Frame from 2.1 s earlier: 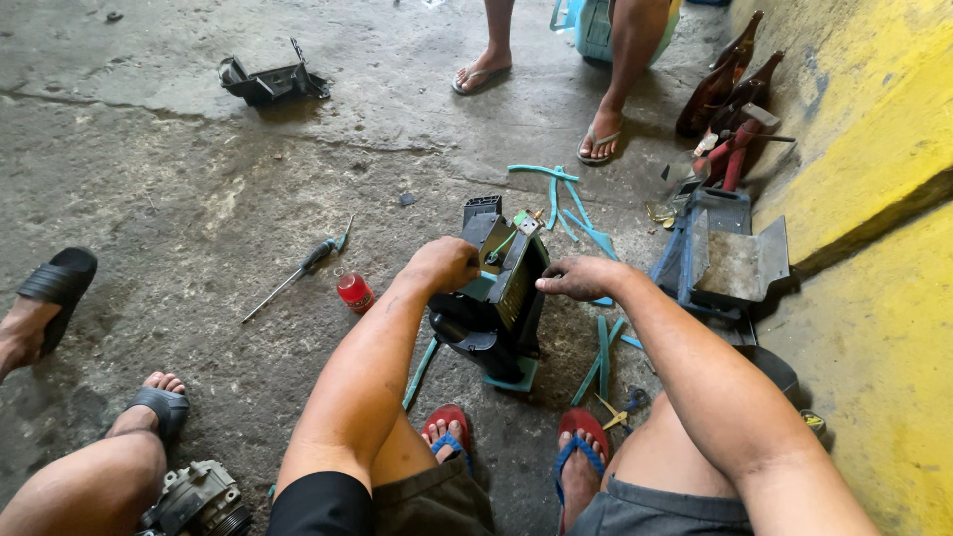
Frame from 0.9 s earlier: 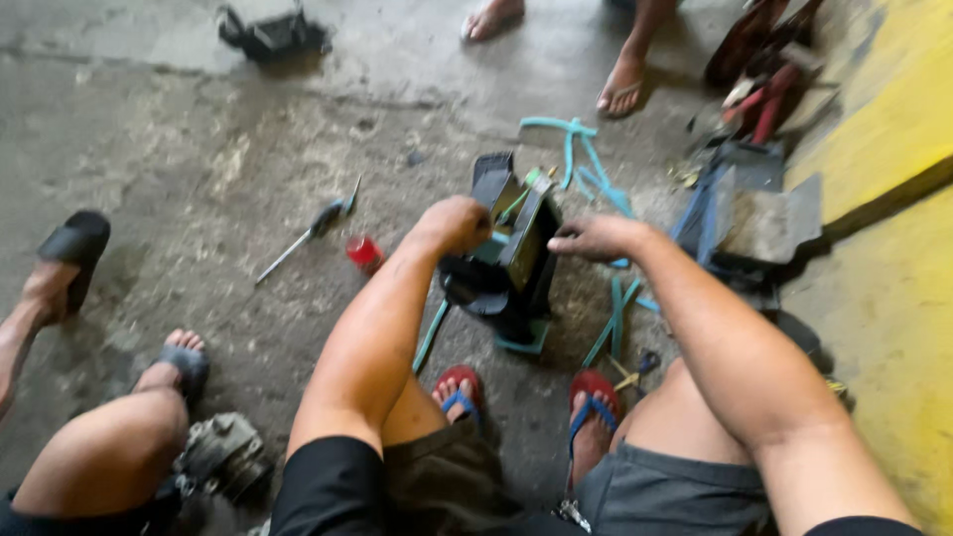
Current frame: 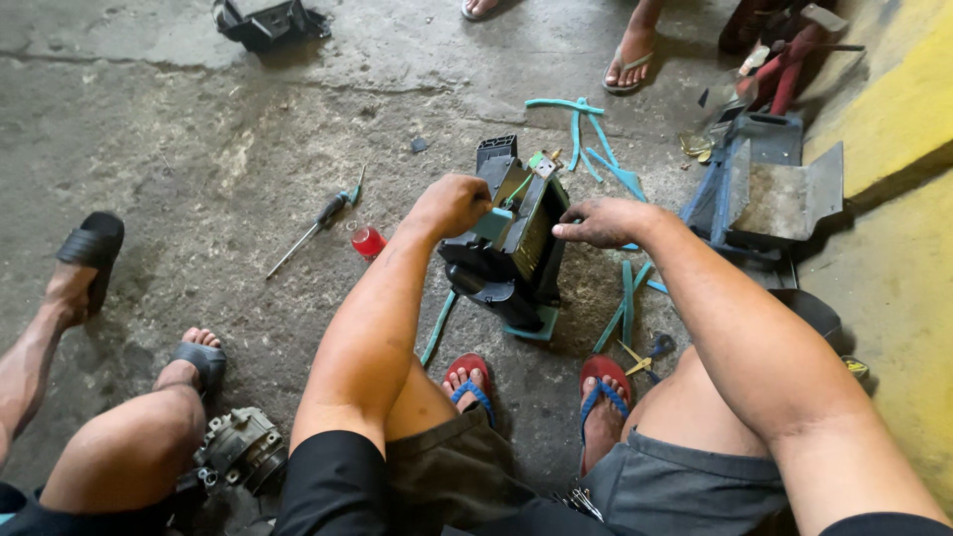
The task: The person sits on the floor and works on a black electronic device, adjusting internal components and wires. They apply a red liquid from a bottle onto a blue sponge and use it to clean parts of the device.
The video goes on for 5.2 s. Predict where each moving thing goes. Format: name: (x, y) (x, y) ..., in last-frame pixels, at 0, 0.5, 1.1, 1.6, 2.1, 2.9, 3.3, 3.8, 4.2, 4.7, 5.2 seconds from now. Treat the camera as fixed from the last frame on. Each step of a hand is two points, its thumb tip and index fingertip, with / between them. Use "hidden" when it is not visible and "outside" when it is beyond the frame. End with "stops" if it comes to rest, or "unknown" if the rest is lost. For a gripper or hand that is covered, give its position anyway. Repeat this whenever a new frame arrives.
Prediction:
square blue foam pad: (496, 219) (547, 141) (572, 144) (545, 122) (521, 195) (509, 220) (510, 214) (507, 211) (507, 211) (511, 211) (523, 205)
left hand: (488, 207)/(487, 202) (529, 146)/(524, 135) (545, 146)/(544, 133) (469, 112)/(466, 89) (499, 173)/(492, 172) (499, 202)/(489, 199) (494, 193)/(482, 188) (499, 193)/(491, 187) (502, 186)/(491, 181) (499, 206)/(497, 190) (503, 207)/(511, 193)
right hand: (557, 235)/(565, 223) (606, 139)/(581, 155) (584, 169)/(591, 132) (576, 135)/(578, 133) (542, 189)/(545, 187) (527, 211)/(529, 218) (523, 206)/(525, 213) (521, 202)/(526, 204) (522, 203)/(528, 205) (527, 201)/(535, 208) (536, 197)/(542, 207)

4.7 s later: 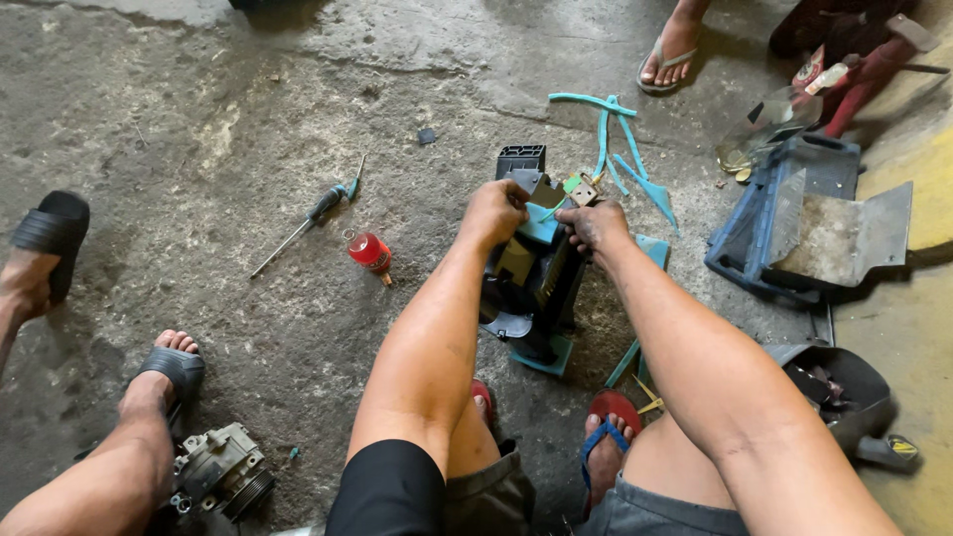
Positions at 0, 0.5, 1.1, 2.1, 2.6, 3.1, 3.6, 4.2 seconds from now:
black plastic evaporator housing: (533, 271) (533, 271) (546, 268) (534, 298) (482, 278) (468, 273) (514, 285) (534, 281)
square blue foam pad: (539, 223) (553, 218) (569, 212) (489, 246) (418, 258) (402, 247) (484, 242) (540, 224)
left hand: (526, 218)/(525, 199) (531, 221)/(541, 204) (559, 213)/(542, 174) (485, 262)/(476, 231) (415, 288)/(402, 241) (406, 284)/(401, 280) (507, 289)/(492, 278) (509, 247)/(483, 222)
right hand: (558, 214)/(567, 223) (568, 208)/(574, 220) (612, 220)/(619, 228) (616, 444)/(628, 407) (595, 406)/(597, 354) (630, 393)/(633, 347) (605, 366)/(624, 335) (625, 330)/(641, 293)

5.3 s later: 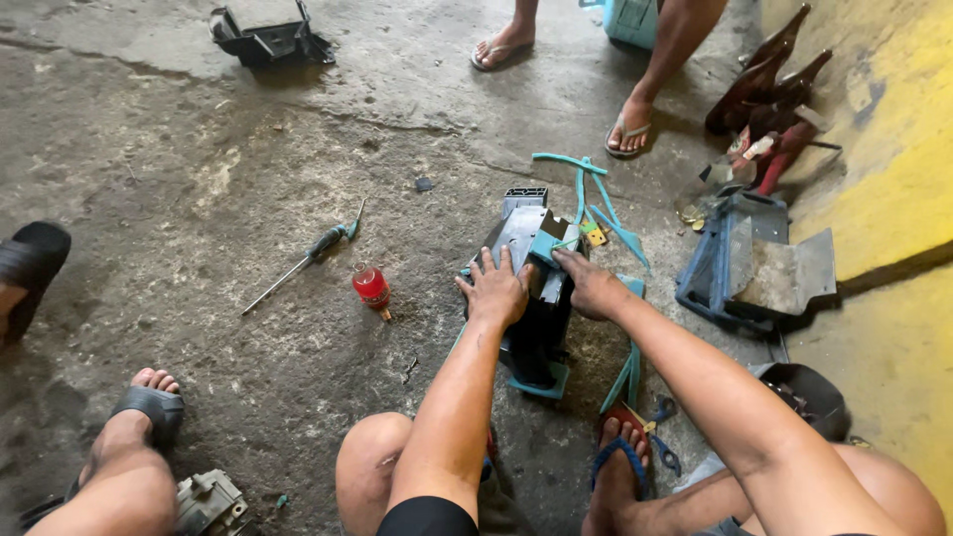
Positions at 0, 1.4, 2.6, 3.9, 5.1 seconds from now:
black plastic evaporator housing: hidden (532, 292) (528, 300) (532, 294) (567, 289)
square blue foam pad: (548, 246) (536, 248) (529, 257) (543, 249) hidden
right hand: (580, 283)/(557, 248) (535, 254)/(538, 238) (529, 275)/(532, 251) (556, 274)/(556, 254) (595, 252)/(603, 239)

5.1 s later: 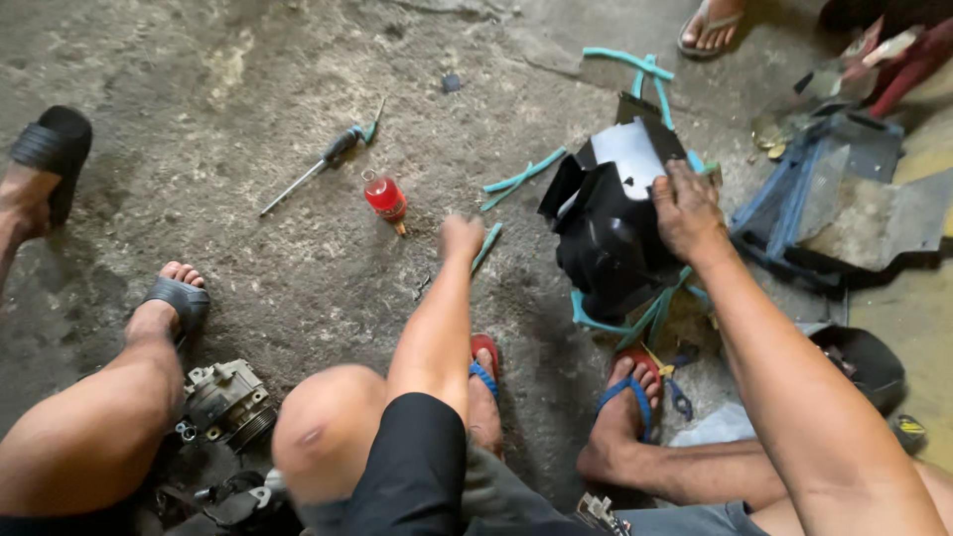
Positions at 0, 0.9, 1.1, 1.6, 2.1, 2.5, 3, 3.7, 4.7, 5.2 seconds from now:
black plastic evaporator housing: (618, 220) (625, 209) (625, 205) (626, 214) (597, 253) (606, 278) (602, 284) (642, 289) (618, 287) (618, 287)
long blue foam strip: (484, 250) (496, 206) (503, 212) (540, 194) (517, 200) (528, 256) (540, 243) (607, 234) (564, 254) (571, 252)
left hand: (477, 220)/(467, 225) (508, 210)/(496, 205) (526, 193)/(517, 193) (553, 173)/(552, 211) (540, 192)/(509, 234) (565, 247)/(526, 279) (579, 169)/(564, 181) (583, 250)/(593, 223) (602, 256)/(599, 234) (603, 254)/(597, 234)
right hand: (661, 180)/(675, 163) (669, 183)/(689, 157) (669, 183)/(691, 160) (680, 166)/(694, 159) (679, 179)/(666, 189) (681, 209)/(659, 220) (675, 217)/(670, 230) (667, 241)/(653, 241) (618, 267)/(627, 260) (626, 259)/(638, 254)

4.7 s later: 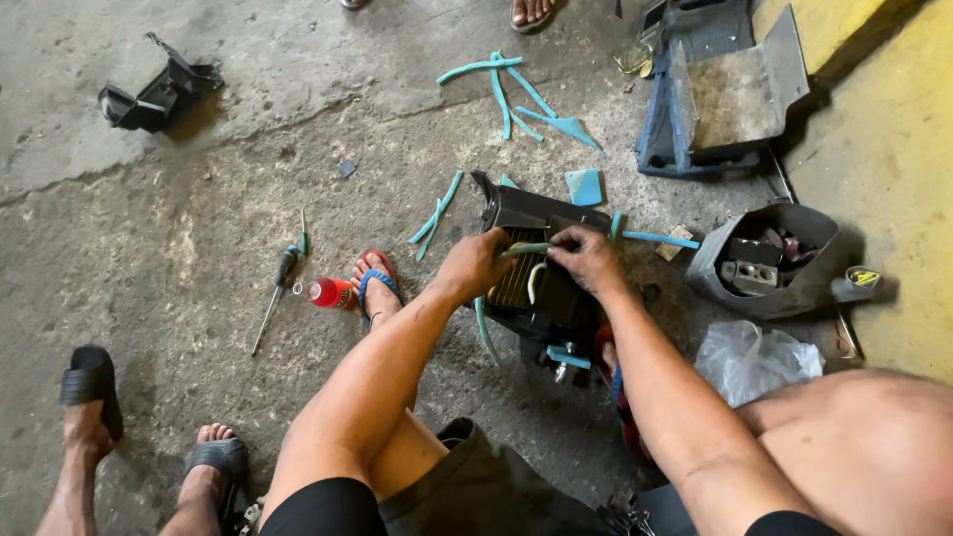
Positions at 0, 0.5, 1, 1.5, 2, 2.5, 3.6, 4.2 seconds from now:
left hand: (512, 262)/(502, 243) (512, 260)/(502, 244) (517, 253)/(502, 244) (515, 253)/(501, 249) (512, 253)/(500, 249) (512, 252)/(499, 249) (510, 240)/(502, 232) (512, 240)/(501, 234)
right hand: (551, 254)/(557, 243) (544, 248)/(552, 238) (541, 244)/(554, 234) (542, 243)/(559, 227) (542, 243)/(558, 227) (541, 243)/(556, 228) (540, 240)/(546, 223) (528, 239)/(531, 224)

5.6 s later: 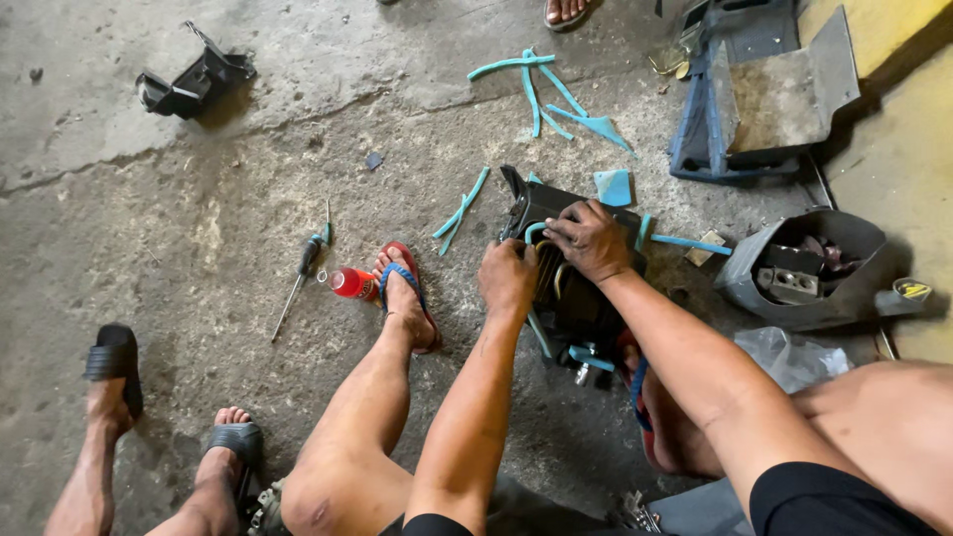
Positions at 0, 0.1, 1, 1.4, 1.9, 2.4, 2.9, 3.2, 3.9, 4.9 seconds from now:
long blue foam strip: (527, 271) (529, 273) (531, 271) (538, 268) (537, 271) (538, 269) (537, 267) (538, 268) (535, 271) (552, 270)
left hand: (532, 246)/(523, 246) (532, 247)/(523, 248) (534, 244)/(524, 246) (540, 255)/(532, 254) (537, 249)/(528, 251) (536, 243)/(527, 246) (534, 240)/(525, 245) (536, 238)/(526, 241) (535, 241)/(526, 243) (559, 263)/(525, 241)
right hand: (548, 235)/(550, 226) (548, 235)/(545, 218) (542, 235)/(546, 226) (544, 237)/(546, 227) (543, 236)/(549, 232) (541, 238)/(537, 230) (535, 233)/(538, 212) (538, 227)/(541, 220) (567, 233)/(576, 219) (558, 225)/(559, 225)

